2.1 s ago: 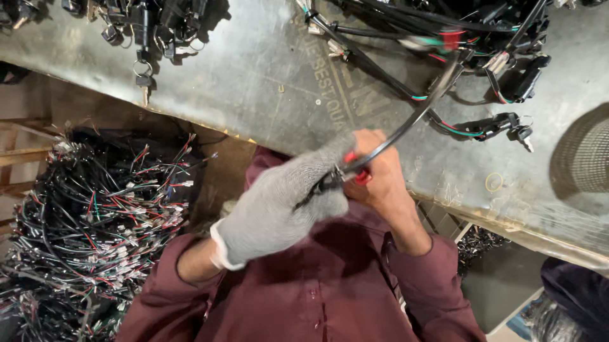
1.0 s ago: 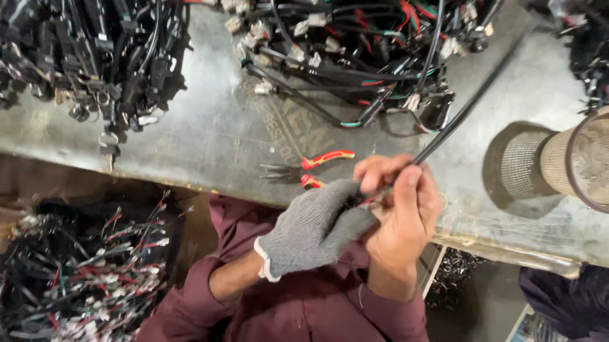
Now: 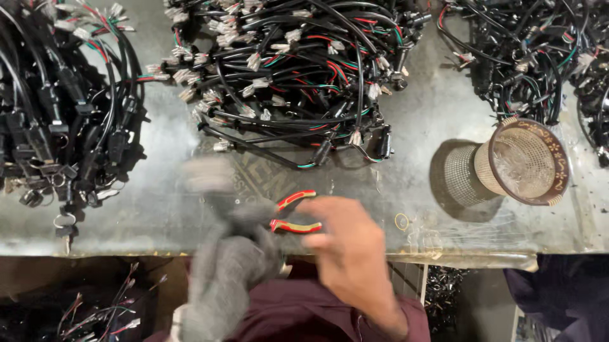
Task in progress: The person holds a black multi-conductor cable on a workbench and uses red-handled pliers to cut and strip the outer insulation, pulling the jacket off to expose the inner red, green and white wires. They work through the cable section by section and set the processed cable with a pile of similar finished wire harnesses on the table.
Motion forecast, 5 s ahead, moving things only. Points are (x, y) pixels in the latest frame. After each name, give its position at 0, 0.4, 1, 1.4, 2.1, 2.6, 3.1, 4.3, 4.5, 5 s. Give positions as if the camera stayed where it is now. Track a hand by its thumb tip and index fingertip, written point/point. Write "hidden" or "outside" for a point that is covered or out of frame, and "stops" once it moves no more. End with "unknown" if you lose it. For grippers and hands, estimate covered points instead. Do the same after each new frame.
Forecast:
red-handled pliers: (285, 215) (285, 215) (285, 215) (285, 215) (285, 215) (285, 215) (285, 215) (290, 223) (291, 228) (290, 232)
black sleeved cable: (228, 209) (382, 293) (245, 213) (180, 251) (194, 193) (189, 204) (151, 283) (324, 181) (331, 176) (301, 161)
left hand: (277, 267)/(283, 253) (346, 329)/(346, 318) (274, 228)/(272, 209) (289, 249)/(270, 203) (289, 248)/(282, 222) (290, 261)/(293, 226) (293, 284)/(295, 264) (258, 238)/(265, 209) (253, 241)/(255, 209) (280, 255)/(257, 205)
right hand: (306, 243)/(309, 221) (508, 241)/(455, 289) (302, 245)/(296, 227) (301, 242)/(296, 220) (294, 241)/(287, 238) (290, 254)/(276, 239) (298, 285)/(270, 265) (300, 235)/(287, 211) (283, 226)/(293, 217) (288, 238)/(296, 222)

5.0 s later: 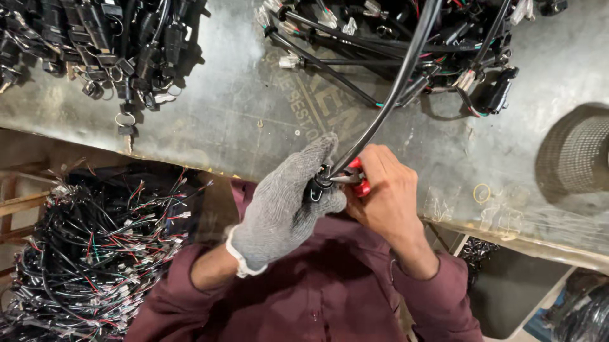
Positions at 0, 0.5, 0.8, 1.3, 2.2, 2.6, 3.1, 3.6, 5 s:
red-handled pliers: (355, 178) (360, 194) (355, 196) (368, 208) (364, 149) stops
black sleeved cable: (395, 95) (411, 111) (418, 120) (421, 165) hidden hidden hidden hidden hidden
bundle of black wire harnesses: hidden hidden hidden hidden (370, 79) (539, 42) outside (427, 113) (347, 69)
bunch of black ignition switch cables with keys: (105, 43) (105, 43) (105, 43) (105, 43) (105, 43) (105, 43) (105, 43) (105, 43) outside
left hand: (340, 201)/(327, 142) (311, 204)/(325, 164) (332, 207)/(335, 149) (346, 244)/(356, 193) (308, 117)/(294, 69) (314, 119)/(304, 72) (314, 123)/(316, 85) (311, 130)/(313, 94) (86, 7)/outside
right hand: (346, 180)/(360, 166) (342, 188)/(363, 186) (340, 196)/(354, 187) (334, 204)/(343, 184) (355, 88)/(368, 67) outside outside (403, 127)/(414, 109) (335, 84)/(335, 52)

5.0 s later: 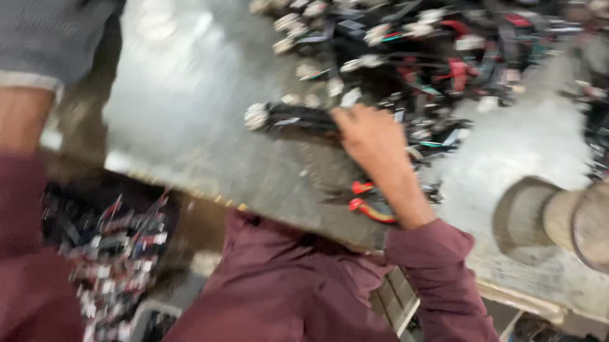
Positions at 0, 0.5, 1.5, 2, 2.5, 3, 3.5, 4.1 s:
bundle of black wire harnesses: (347, 125) (361, 137) (355, 136) (353, 137) (354, 136) (356, 135) (356, 137) (356, 132)
bunch of black ignition switch cables with keys: (90, 24) (104, 23) stops
black sleeved cable: hidden hidden hidden hidden hidden hidden (530, 38) (469, 184)
left hand: (126, 41)/(104, 19) (289, 146)/(287, 91) (325, 148)/(333, 107) (324, 144)/(333, 107) (326, 146)/(334, 108) (329, 147)/(337, 106) (327, 148)/(335, 107) (406, 232)/(409, 200)
right hand: (336, 136)/(339, 111) (480, 46)/(485, 33) unknown

